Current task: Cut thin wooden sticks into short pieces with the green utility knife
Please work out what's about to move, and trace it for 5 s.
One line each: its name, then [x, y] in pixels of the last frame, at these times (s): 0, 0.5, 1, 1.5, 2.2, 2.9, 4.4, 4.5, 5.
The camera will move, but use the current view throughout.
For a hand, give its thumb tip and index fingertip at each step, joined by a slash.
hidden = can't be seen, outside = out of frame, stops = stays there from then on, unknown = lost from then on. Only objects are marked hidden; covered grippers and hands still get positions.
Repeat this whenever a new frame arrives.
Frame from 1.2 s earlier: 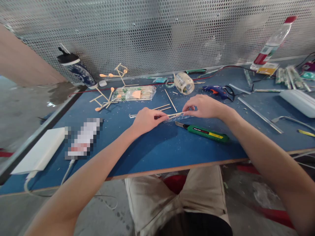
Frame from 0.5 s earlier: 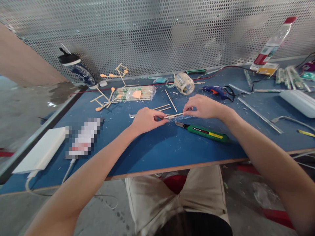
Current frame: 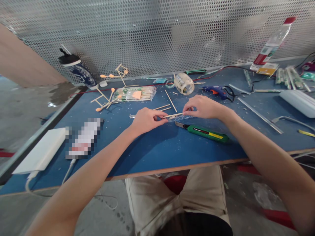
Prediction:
left hand: [167, 120]/[167, 117] [167, 120]/[167, 117] [167, 120]/[166, 117] [167, 120]/[166, 117] [167, 120]/[166, 117] [172, 122]/[172, 111] [175, 117]/[175, 116] stops

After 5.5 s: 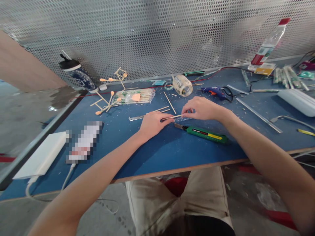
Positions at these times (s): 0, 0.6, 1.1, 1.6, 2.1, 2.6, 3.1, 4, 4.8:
green utility knife: [203, 134] [203, 134] [203, 134] [204, 134] [193, 128] [222, 73] [217, 89] [208, 116] [196, 134]
clear plastic ruler: [184, 119] [184, 119] [184, 119] [184, 119] [184, 119] [184, 119] [184, 119] [184, 119] [175, 117]
left hand: [174, 119]/[174, 118] [173, 118]/[174, 120] [174, 119]/[174, 120] [173, 118]/[174, 122] [172, 118]/[173, 121] [173, 119]/[173, 121] [172, 119]/[172, 121] [171, 119]/[170, 123] [168, 119]/[167, 124]
right hand: [182, 116]/[184, 118] [183, 115]/[184, 117] [184, 113]/[185, 113] [190, 132]/[197, 126] [192, 125]/[180, 121] [233, 59]/[219, 62] unknown

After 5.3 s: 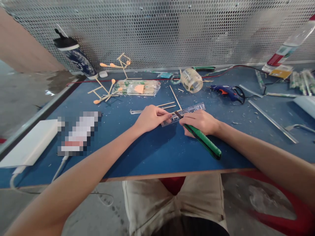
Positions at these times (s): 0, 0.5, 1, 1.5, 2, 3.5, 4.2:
green utility knife: [199, 135] [198, 136] [199, 137] [198, 137] [223, 91] [211, 96] [205, 136]
thin wooden stick: [172, 113] [172, 113] [173, 113] [173, 114] [175, 112] [180, 148] [180, 151]
clear plastic ruler: [183, 115] [183, 115] [184, 114] [183, 114] [191, 126] stops
left hand: [174, 115]/[171, 122] [173, 115]/[171, 122] [173, 115]/[171, 121] [174, 115]/[171, 122] [174, 114]/[175, 117] [180, 149]/[181, 153] [180, 151]/[180, 153]
right hand: [182, 134]/[177, 125] [181, 135]/[175, 126] [182, 129]/[181, 128] [181, 135]/[175, 124] [203, 87]/[208, 83] [212, 85]/[208, 76] [197, 136]/[187, 140]

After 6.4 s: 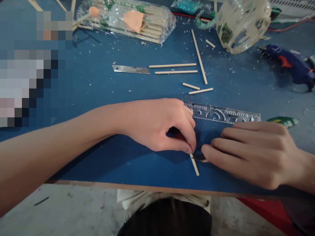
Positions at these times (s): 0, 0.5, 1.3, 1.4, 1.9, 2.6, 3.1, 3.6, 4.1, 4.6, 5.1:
green utility knife: [246, 139] [247, 139] [248, 139] [248, 139] [248, 141] [247, 143] [248, 139] [312, 104] [240, 111] [237, 142] [231, 136]
left hand: [194, 153]/[195, 165] [195, 153]/[197, 166] [194, 154]/[193, 164] [194, 154]/[194, 165] [193, 155]/[192, 165] [194, 153]/[198, 167] [194, 154]/[196, 164] [194, 155]/[195, 162] [191, 151]/[191, 156] [192, 153]/[194, 158] [191, 152]/[193, 158]
right hand: [216, 156]/[207, 155] [214, 151]/[210, 152] [216, 150]/[210, 151] [216, 150]/[209, 151] [215, 153]/[208, 153] [213, 153]/[208, 153] [211, 157]/[212, 156] outside/[284, 98] [243, 115]/[239, 120] [244, 131]/[228, 132] [213, 148]/[212, 133]

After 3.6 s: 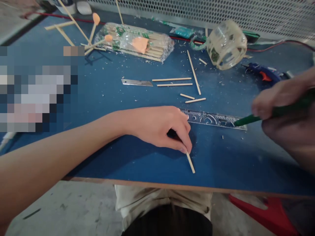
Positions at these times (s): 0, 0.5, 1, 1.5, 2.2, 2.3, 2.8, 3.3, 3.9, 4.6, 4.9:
green utility knife: [276, 111] [226, 118] [226, 143] [220, 138] stops
left hand: [190, 154]/[191, 161] [188, 151]/[188, 156] [188, 152]/[190, 157] [187, 151]/[189, 158] [188, 149]/[189, 158] [187, 149]/[189, 158] [187, 150]/[187, 156] [189, 151]/[184, 156] stops
right hand: [299, 108]/[258, 107] [229, 120]/[226, 124] [231, 133]/[217, 134] [207, 148]/[206, 136] [208, 146]/[208, 139] [207, 147]/[207, 139] [216, 148]/[203, 140] [200, 152]/[203, 142] stops

